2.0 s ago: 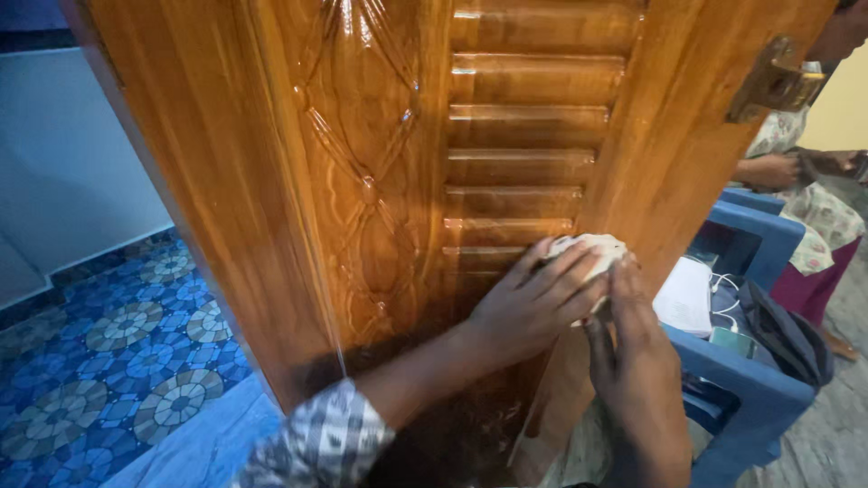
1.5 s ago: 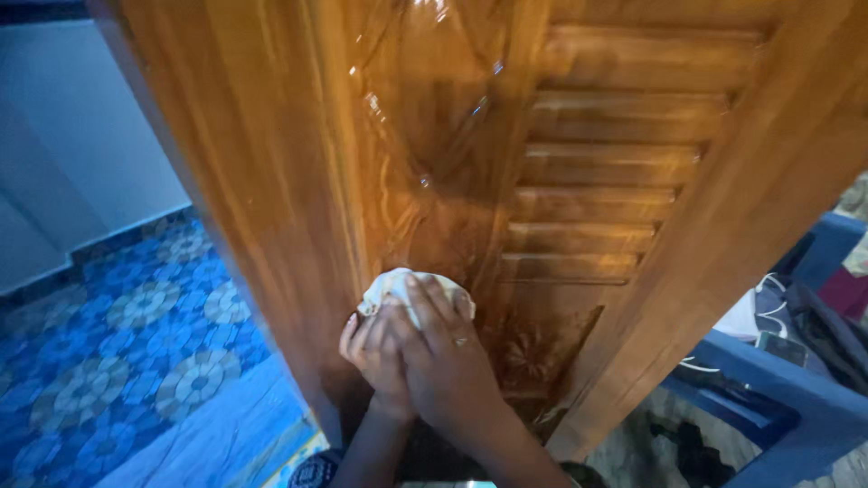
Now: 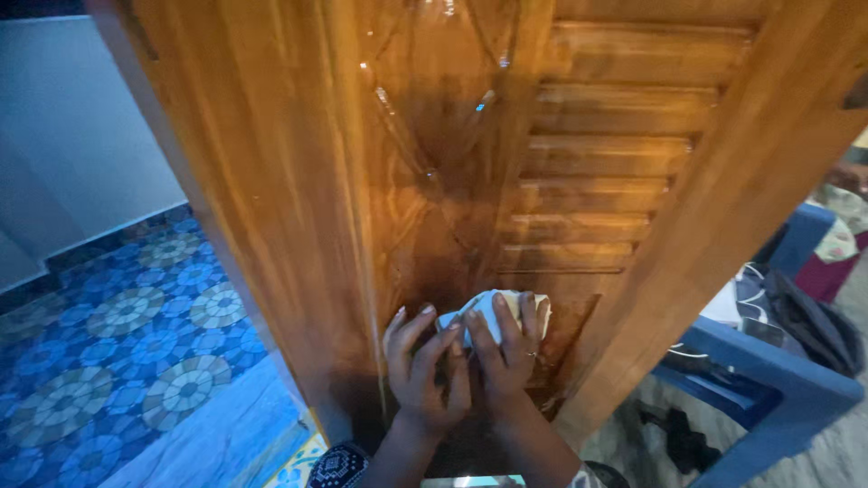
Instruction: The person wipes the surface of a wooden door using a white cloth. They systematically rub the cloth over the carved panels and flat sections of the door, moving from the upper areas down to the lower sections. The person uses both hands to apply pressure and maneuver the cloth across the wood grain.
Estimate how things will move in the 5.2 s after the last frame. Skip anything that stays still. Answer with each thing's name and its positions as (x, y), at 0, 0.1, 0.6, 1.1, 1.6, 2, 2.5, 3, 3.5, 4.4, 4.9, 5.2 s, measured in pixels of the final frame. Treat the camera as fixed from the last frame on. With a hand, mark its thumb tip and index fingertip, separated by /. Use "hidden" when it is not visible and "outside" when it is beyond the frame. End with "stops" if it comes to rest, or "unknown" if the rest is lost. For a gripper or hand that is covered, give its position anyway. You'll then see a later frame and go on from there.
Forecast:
white cloth: (496, 314) (474, 319) (496, 307) (504, 387) (654, 296) (454, 292) (426, 389) (530, 387) (671, 277) (660, 243) (615, 250) (381, 313)
left hand: (456, 344)/(451, 329) (429, 348)/(432, 329) (398, 348)/(398, 336) (447, 353)/(450, 343) (444, 350)/(450, 337) (412, 350)/(405, 319) (354, 345)/(361, 329) (424, 338)/(431, 326) (451, 345)/(456, 332) (405, 339)/(391, 311) (455, 351)/(436, 318) (378, 384)/(303, 375)
right hand: (462, 341)/(471, 317) (429, 353)/(435, 321) (495, 323)/(494, 288) (498, 411)/(485, 391) (645, 318)/(669, 295) (444, 331)/(449, 291) (404, 442)/(393, 429) (537, 406)/(520, 387) (653, 292)/(681, 279) (652, 280)/(680, 252) (595, 289)/(624, 257) (381, 359)/(370, 320)

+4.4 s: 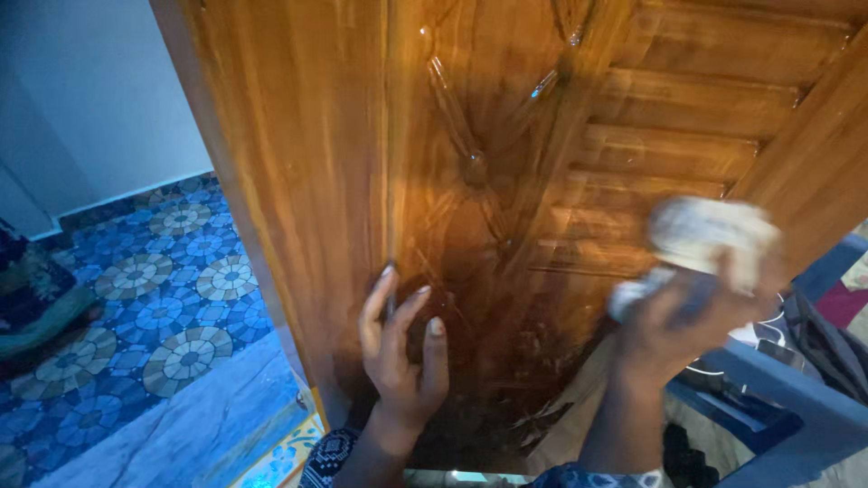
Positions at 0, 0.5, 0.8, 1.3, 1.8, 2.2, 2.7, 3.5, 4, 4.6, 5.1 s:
white cloth: (703, 244) (655, 248) (406, 293) (754, 230) (760, 220) (384, 287) (728, 207) (429, 293) (495, 283) (494, 275) (610, 122)
left hand: (433, 319)/(422, 291) (481, 336)/(466, 301) (405, 361)/(333, 345) (420, 348)/(374, 324) (495, 345)/(471, 314) (393, 394)/(349, 348) (434, 385)/(405, 336) (468, 381)/(448, 339) (506, 342)/(499, 296) (508, 337)/(501, 306) (669, 203)/(683, 109)
right hand: (689, 281)/(725, 254) (628, 286)/(664, 255) (402, 339)/(395, 299) (728, 264)/(749, 227) (713, 262)/(774, 232) (390, 344)/(366, 305) (698, 241)/(727, 193) (436, 338)/(434, 308) (503, 321)/(499, 310) (512, 314)/(515, 289) (671, 181)/(668, 142)

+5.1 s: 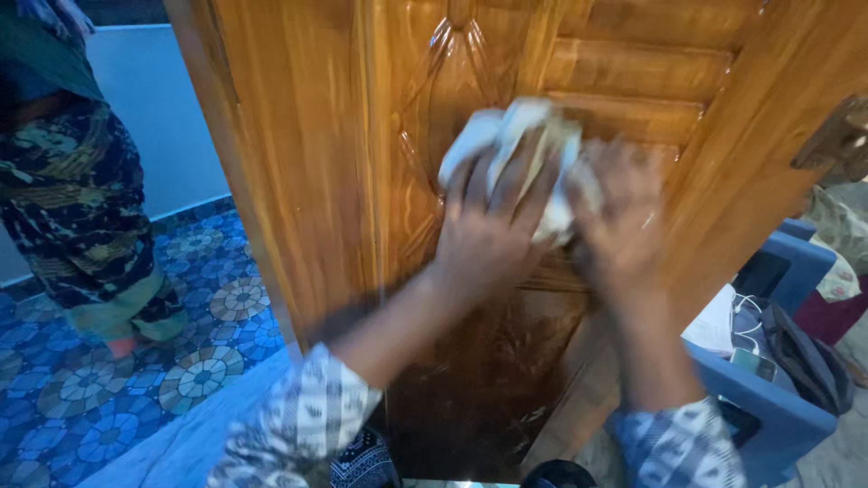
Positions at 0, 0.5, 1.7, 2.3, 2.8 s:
white cloth: (515, 163) (613, 96) (625, 27) (467, 150) (471, 23)
left hand: (560, 224)/(551, 157) (609, 152)/(645, 89) (543, 127)/(592, 36) (442, 201)/(459, 178) (428, 74)/outside
right hand: (577, 205)/(560, 177) (651, 165)/(663, 101) (626, 120)/(643, 37) (510, 209)/(488, 179) (507, 60)/(488, 5)

